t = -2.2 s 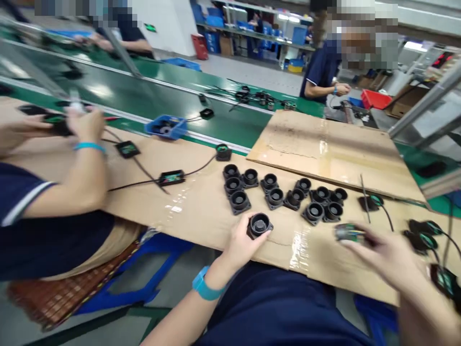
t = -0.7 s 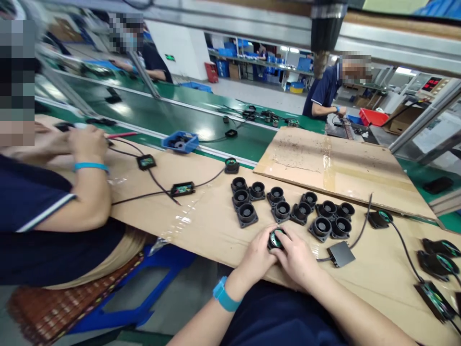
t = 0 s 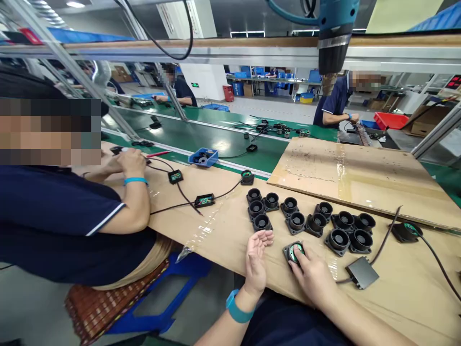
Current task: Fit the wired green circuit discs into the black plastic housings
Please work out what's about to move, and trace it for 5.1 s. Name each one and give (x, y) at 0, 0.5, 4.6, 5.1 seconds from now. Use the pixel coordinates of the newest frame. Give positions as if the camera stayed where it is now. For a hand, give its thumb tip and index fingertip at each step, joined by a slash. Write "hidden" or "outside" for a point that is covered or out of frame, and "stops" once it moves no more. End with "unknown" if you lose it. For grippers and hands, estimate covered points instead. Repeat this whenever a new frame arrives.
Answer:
black plastic housing: (293, 254) (254, 158) hidden (242, 180)
wired green circuit disc: (295, 252) (267, 152) hidden (241, 176)
left hand: (246, 254)/(263, 234) (326, 261)/(311, 229) unknown
right hand: (295, 261)/(293, 248) (241, 162)/(255, 157) outside unknown

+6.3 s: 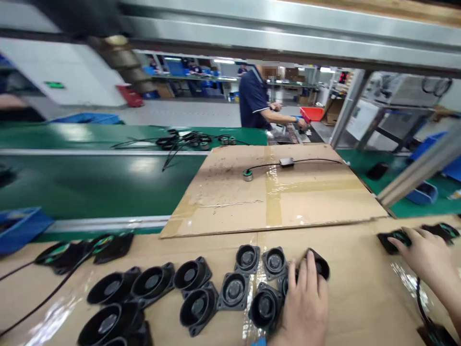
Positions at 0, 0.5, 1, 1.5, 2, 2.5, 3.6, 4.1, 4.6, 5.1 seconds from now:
black plastic housing: (316, 266) (324, 275) (333, 284) (327, 299) (332, 313) (331, 326) (328, 335) (331, 328) (333, 320) (346, 319)
wired green circuit disc: (248, 175) (248, 172) (269, 191) (302, 200) (386, 342) (377, 345) (329, 327) (333, 320) (338, 313) (347, 311)
right hand: (393, 231)/(395, 224) (251, 177)/(246, 164) (277, 191)/(278, 180) (300, 208)/(301, 196) outside/(380, 314) outside/(375, 322) (325, 341)/(322, 312) (265, 321)/(303, 266) (325, 321)/(320, 292) (359, 277)/(365, 265)

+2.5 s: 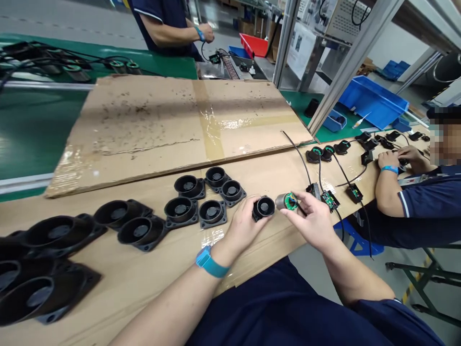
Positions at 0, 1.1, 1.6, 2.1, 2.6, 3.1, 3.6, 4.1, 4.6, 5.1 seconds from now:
black plastic housing: (264, 208) (262, 212) (262, 206) (263, 200) (273, 199) (275, 197) (264, 192) (284, 169) (284, 161) (284, 161)
wired green circuit disc: (287, 202) (263, 208) (265, 202) (266, 195) (274, 195) (277, 194) (266, 188) (287, 165) (286, 157) (286, 157)
left hand: (269, 215)/(263, 199) (274, 230)/(266, 199) (274, 226)/(256, 184) (269, 230)/(256, 189) (267, 224)/(258, 193) (276, 206)/(274, 188) (271, 194)/(263, 181) (284, 171)/(287, 159) (260, 220)/(267, 201) (209, 215)/(212, 192)
right hand: (283, 210)/(289, 193) (260, 216)/(258, 202) (209, 216)/(239, 176) (258, 203)/(257, 192) (285, 177)/(291, 172) (296, 194)/(297, 186) (315, 207)/(312, 192) (304, 262)/(299, 225) (321, 222)/(320, 208) (294, 197)/(297, 187)

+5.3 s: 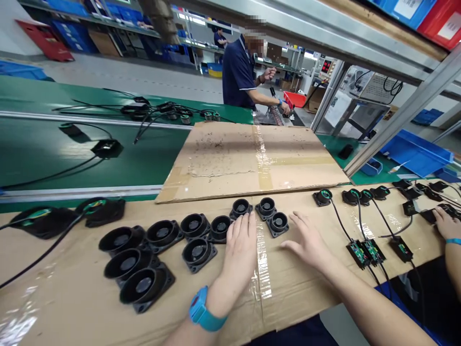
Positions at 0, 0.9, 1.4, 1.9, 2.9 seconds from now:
black plastic housing: (277, 224) (274, 241) (277, 247) (274, 242) (281, 253)
wired green circuit disc: hidden (239, 148) (239, 151) (286, 173) (287, 252)
left hand: (252, 238)/(256, 213) (270, 253)/(276, 226) (271, 258)/(271, 224) (280, 250)/(268, 220) (283, 259)/(284, 242)
right hand: (283, 243)/(289, 217) (288, 161)/(287, 155) (243, 155)/(241, 146) (285, 180)/(288, 172) (284, 263)/(288, 242)

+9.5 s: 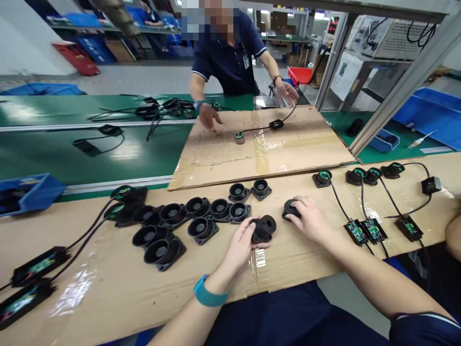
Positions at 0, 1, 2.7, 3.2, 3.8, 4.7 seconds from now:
black plastic housing: (264, 229) (268, 226) (272, 222) (270, 219) (271, 221) (266, 229)
black plastic housing: (292, 210) (288, 203) stops
wired green circuit disc: (239, 137) (239, 137) (239, 137) (239, 134) (318, 130) (278, 229)
left hand: (257, 221)/(260, 217) (275, 234)/(262, 210) (271, 230)/(268, 207) (268, 233)/(265, 206) (274, 230)/(267, 206) (274, 234)/(270, 219)
right hand: (288, 213)/(288, 207) (284, 216)/(294, 220) (390, 125)/(384, 123) (249, 139)/(239, 125) (309, 139)/(316, 117) (272, 241)/(277, 224)

